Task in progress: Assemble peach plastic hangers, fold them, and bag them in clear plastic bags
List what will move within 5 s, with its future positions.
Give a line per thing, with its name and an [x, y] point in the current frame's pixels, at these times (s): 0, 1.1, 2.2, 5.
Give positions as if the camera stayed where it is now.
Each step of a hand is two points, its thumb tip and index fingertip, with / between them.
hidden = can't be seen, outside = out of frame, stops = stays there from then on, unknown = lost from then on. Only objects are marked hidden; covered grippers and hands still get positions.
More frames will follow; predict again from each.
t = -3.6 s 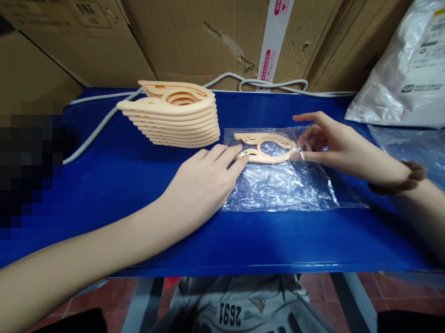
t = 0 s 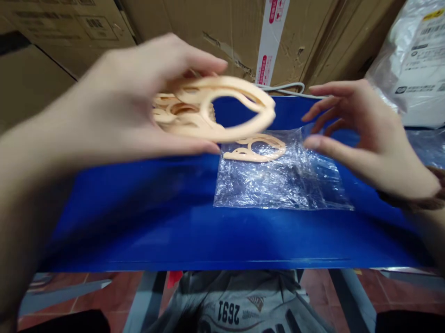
peach folding plastic hanger: hidden hidden [267, 178] [254, 176]

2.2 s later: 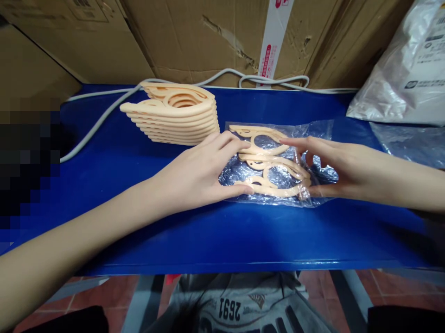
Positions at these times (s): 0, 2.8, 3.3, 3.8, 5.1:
peach folding plastic hanger: [273, 177] [257, 174] stops
peach folding plastic hanger: [172, 98] hidden [279, 152] [274, 156] [326, 118]
right hand: [302, 187]/[281, 138] [314, 142]/[305, 115] [307, 155]/[293, 126] [301, 150]/[289, 130] [323, 150]/[339, 73]

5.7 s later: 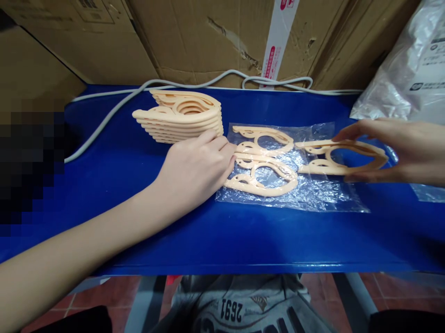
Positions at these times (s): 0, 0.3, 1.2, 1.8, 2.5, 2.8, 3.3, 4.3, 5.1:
peach folding plastic hanger: [342, 158] [332, 153] [272, 142] [265, 140] stops
left hand: [234, 155]/[231, 150] [232, 154]/[230, 149] [223, 155]/[226, 152] [221, 154]/[227, 145] [220, 152]/[228, 144] [224, 151]/[230, 142] stops
right hand: [350, 172]/[338, 142] [334, 167]/[336, 138] [292, 156]/[295, 116] [289, 154]/[290, 115] [285, 152]/[286, 116] [285, 154]/[285, 117] [286, 156]/[284, 121] [289, 155]/[288, 127] [291, 155]/[288, 131]

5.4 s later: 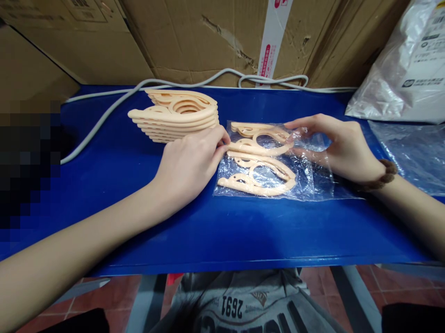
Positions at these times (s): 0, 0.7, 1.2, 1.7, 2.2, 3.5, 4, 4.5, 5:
peach folding plastic hanger: [176, 105] [176, 105] [176, 105] [177, 105] hidden [288, 159] [282, 160] [314, 138] [354, 154]
left hand: [222, 146]/[225, 145] [223, 146]/[227, 145] [218, 106]/[207, 86] [155, 103]/[169, 84] unknown
right hand: [289, 152]/[285, 129] [289, 152]/[284, 129] [306, 143]/[299, 111] [322, 124]/[324, 84] [331, 121]/[325, 86] [312, 146]/[298, 117] [303, 169]/[295, 121] [314, 168]/[309, 101] [350, 169]/[341, 137]

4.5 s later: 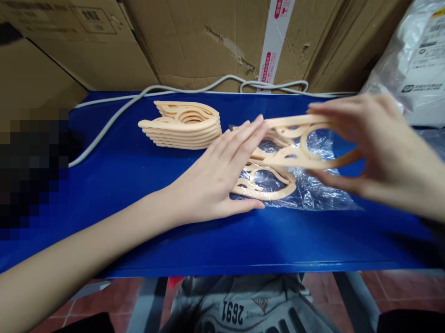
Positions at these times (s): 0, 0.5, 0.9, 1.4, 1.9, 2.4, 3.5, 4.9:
peach folding plastic hanger: [313, 143] [354, 159] [310, 179] [288, 182] [275, 181] [264, 177] stops
clear plastic bag: [289, 174] [287, 170] stops
left hand: [269, 209]/[281, 125] [262, 201]/[263, 141] [243, 169]/[224, 167] [227, 194]/[202, 192] [227, 193]/[204, 192] [228, 194]/[206, 195] [218, 188]/[202, 194] [191, 138]/[188, 95]
right hand: [313, 173]/[307, 108] [350, 174]/[340, 142] [315, 197]/[308, 164] [313, 196]/[316, 167] [311, 197]/[309, 179] [297, 196]/[290, 176] [296, 190]/[295, 180] [313, 158]/[310, 156]

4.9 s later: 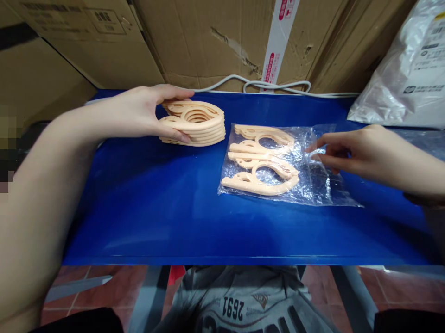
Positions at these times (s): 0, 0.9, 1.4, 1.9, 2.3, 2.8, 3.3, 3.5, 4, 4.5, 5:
peach folding plastic hanger: [189, 114] [264, 155] [273, 157] [275, 164] [276, 167] [309, 164] [334, 163] [324, 161] [290, 157] [279, 159] [271, 158]
left hand: [196, 135]/[193, 93] [265, 179]/[266, 125] [261, 186]/[271, 122] [268, 190]/[271, 130] [271, 189]/[281, 131] [251, 162]/[260, 145] [247, 159]/[251, 148] [248, 159]/[251, 149] [253, 166]/[258, 150] [252, 166]/[255, 144] [251, 168]/[253, 145]
right hand: [314, 157]/[311, 155] [299, 157]/[299, 167] [305, 159]/[319, 177] [282, 196]/[287, 137] [280, 187]/[274, 143] unknown

